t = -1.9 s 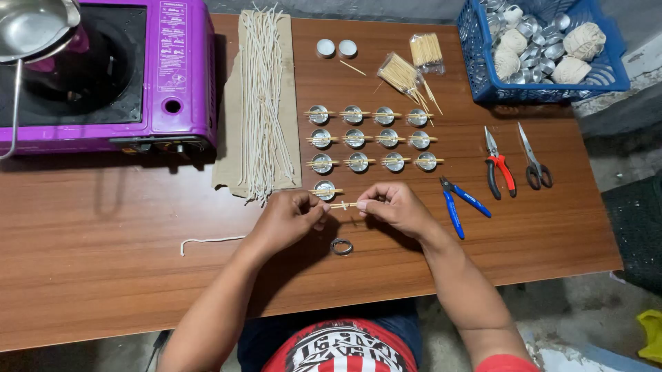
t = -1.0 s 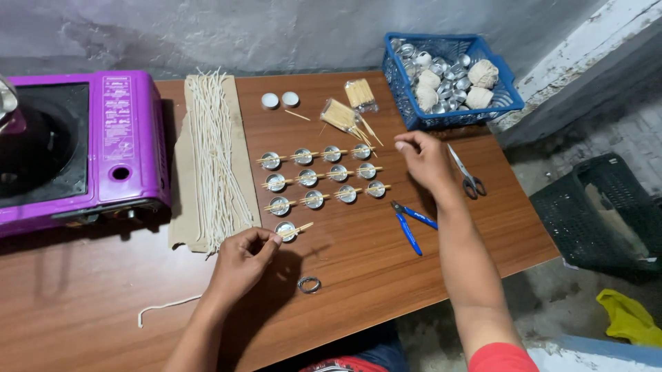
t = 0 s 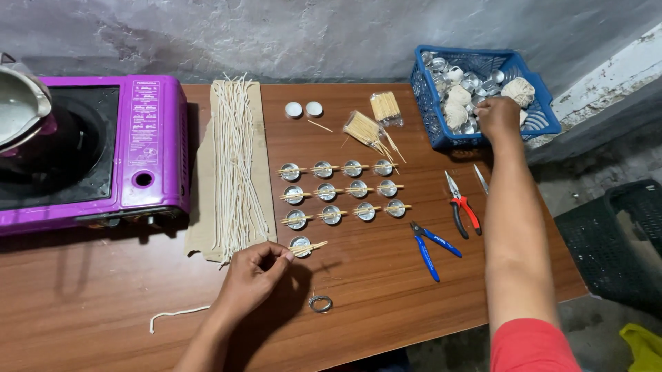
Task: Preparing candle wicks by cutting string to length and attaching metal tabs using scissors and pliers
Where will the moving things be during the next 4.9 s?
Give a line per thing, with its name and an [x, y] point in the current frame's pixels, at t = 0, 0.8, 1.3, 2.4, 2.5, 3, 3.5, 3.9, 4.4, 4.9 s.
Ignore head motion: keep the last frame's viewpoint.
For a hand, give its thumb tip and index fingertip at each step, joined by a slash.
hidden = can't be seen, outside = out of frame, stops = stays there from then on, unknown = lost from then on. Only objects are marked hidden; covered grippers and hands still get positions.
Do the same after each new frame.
toothpick pair clamping a wick: [308, 248] [310, 253] [308, 248] [313, 257] [318, 262] [334, 241] stops
aluminum tealight cup: hidden [407, 189] [340, 243] [334, 245] stops
long white wick string: [178, 313] [178, 313] [178, 313] [178, 313] [178, 313] [178, 313] [178, 313] [178, 313] [178, 313] [234, 303]
left hand: [289, 257]/[292, 262] [290, 260]/[294, 261] [287, 258]/[291, 256] [297, 268]/[301, 268] [300, 273]/[303, 274] [297, 264]/[296, 263] [290, 278]/[281, 280] [284, 273]/[274, 276] [238, 296]/[236, 289] [226, 307]/[227, 301]
right hand: [477, 109]/[477, 109] [398, 197]/[419, 177] [341, 255]/[346, 231] [341, 256]/[338, 246] [338, 258]/[333, 253] [354, 241]/[352, 238] [350, 240]/[347, 238] [352, 242]/[348, 237] [358, 264]/[355, 257] [375, 282]/[370, 278]

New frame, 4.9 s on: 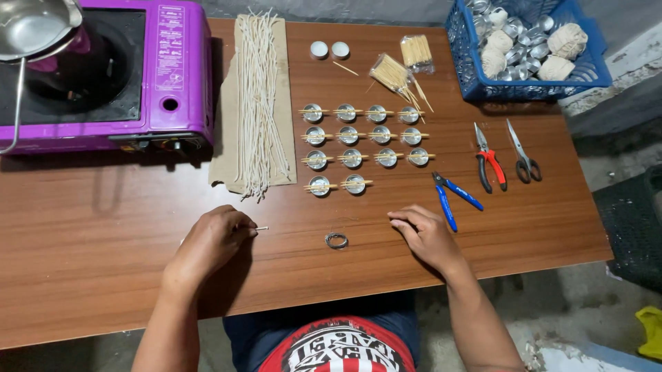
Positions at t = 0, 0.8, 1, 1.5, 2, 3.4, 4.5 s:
long white wick string: [257, 228] [269, 223] [269, 222] [265, 215] [271, 209] [262, 189] [202, 200]
black-handled scissors: [523, 157] [523, 157] [523, 157] [523, 157] [523, 157] [523, 156] [405, 209]
left hand: [248, 232]/[250, 228] [255, 225]/[255, 222] [257, 226]/[256, 223] [259, 229]/[257, 223] [259, 227]/[256, 225] [263, 212]/[262, 214] [266, 210]/[261, 211]
right hand: [394, 221]/[388, 217] [400, 214]/[396, 211] [400, 214]/[396, 211] [402, 212]/[397, 209] [401, 211]/[397, 208] [529, 167]/[538, 155] [403, 236]/[402, 212]

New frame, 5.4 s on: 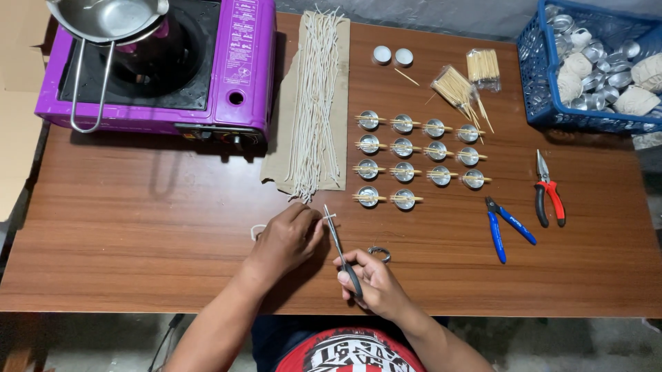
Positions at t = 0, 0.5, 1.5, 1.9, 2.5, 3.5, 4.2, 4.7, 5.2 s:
long white wick string: [323, 218] [325, 219] [326, 221] [324, 223] [322, 227] [322, 228] [278, 227] [244, 227] [243, 221]
black-handled scissors: [341, 256] [338, 253] [337, 253] [337, 253] [337, 253] [337, 252] [340, 256] [347, 264] [576, 207]
left hand: [321, 222]/[316, 223] [322, 222]/[320, 222] [321, 225]/[322, 224] [319, 227]/[312, 233] [317, 226]/[309, 234] [317, 232]/[319, 229] [307, 230]/[308, 227] [304, 227]/[305, 223] [294, 223]/[299, 220]
right hand: [340, 275]/[336, 267] [335, 272]/[332, 262] [334, 270]/[331, 260] [334, 270]/[331, 263] [333, 269]/[330, 266] [331, 267]/[327, 264] [338, 270]/[327, 237] [353, 294]/[337, 255] [563, 224]/[576, 203]

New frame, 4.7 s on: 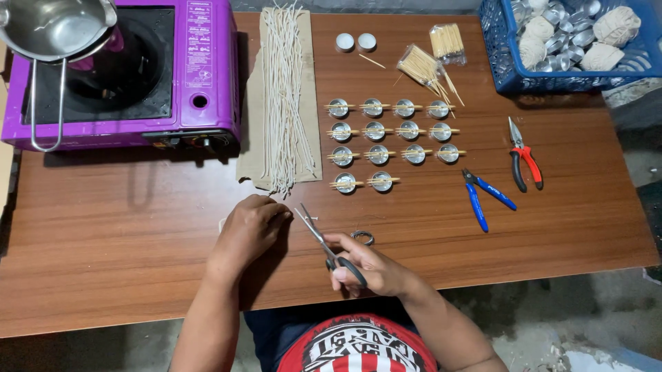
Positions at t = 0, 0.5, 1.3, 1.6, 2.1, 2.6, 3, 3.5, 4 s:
black-handled scissors: [326, 247] [549, 167] [565, 169] stops
pair of wooden toothpicks: hidden hidden hidden hidden hidden hidden [447, 79] [456, 87] [393, 140]
left hand: [285, 219]/[286, 215] [275, 215]/[280, 212] [305, 209]/[303, 209] [307, 190]/[300, 187] [297, 182]/[296, 173] [286, 180]/[285, 171] [289, 182]/[286, 173] [288, 182]/[286, 171] [329, 180]/[330, 166]
right hand: [335, 275]/[318, 241] [539, 185]/[549, 162] [564, 179]/[566, 173] [562, 179]/[563, 173] [493, 115]/[490, 106] [440, 92]/[441, 85] [440, 87]/[441, 86] [461, 98]/[461, 96] [396, 147]/[393, 142]

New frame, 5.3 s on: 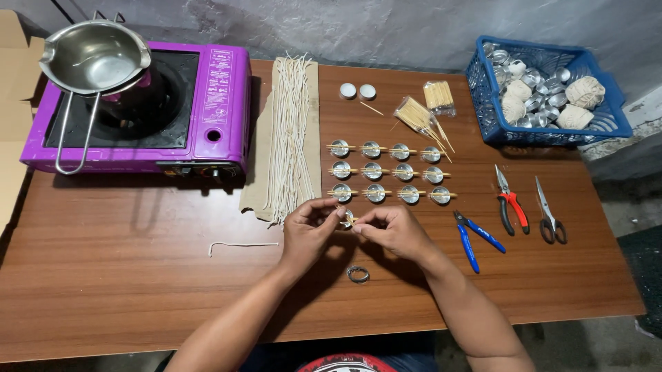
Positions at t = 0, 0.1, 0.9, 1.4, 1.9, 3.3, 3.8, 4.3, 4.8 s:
small dark wire coil: [358, 275] [358, 275] [358, 275] [358, 275] [358, 275] [353, 275] [383, 274] hidden hidden
left hand: [342, 211]/[336, 200] [341, 212]/[336, 200] [345, 213]/[337, 204] [342, 212]/[337, 202] [345, 212]/[340, 204] [338, 222]/[337, 224] [338, 220]/[337, 223] [344, 225]/[346, 223] [348, 231]/[351, 227]
right hand: [357, 232]/[352, 227] [354, 233]/[350, 227] [355, 225]/[350, 217] [359, 223]/[356, 216] [361, 221]/[358, 215] [341, 293]/[349, 266] [375, 274]/[375, 273] [371, 233]/[369, 222] [366, 219]/[361, 208]

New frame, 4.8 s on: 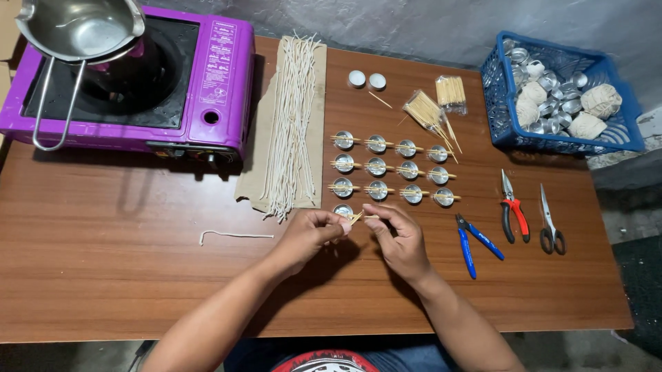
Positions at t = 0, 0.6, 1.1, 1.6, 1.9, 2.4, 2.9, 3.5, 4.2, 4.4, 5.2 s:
pair of wooden toothpicks: [355, 218] [356, 225] [351, 215] [354, 218] [353, 220] [356, 230] [354, 255] [355, 243] [356, 229] [357, 228] [359, 242]
left hand: [349, 230]/[351, 226] [351, 235]/[354, 230] [346, 226]/[347, 219] [345, 224]/[347, 219] [350, 232]/[353, 226] [346, 233]/[349, 232] [345, 251]/[343, 252] [341, 253]/[338, 254] [346, 233]/[349, 232] [349, 231]/[349, 231] [353, 244]/[353, 244]
right hand: [368, 220]/[364, 208] [364, 221]/[362, 215] [369, 234]/[373, 222] [356, 236]/[356, 229] [355, 238]/[355, 231] [350, 240]/[350, 237] [355, 247]/[353, 246] [350, 247]/[355, 248] [352, 241]/[352, 240] [353, 240]/[352, 239] [355, 248]/[353, 248]

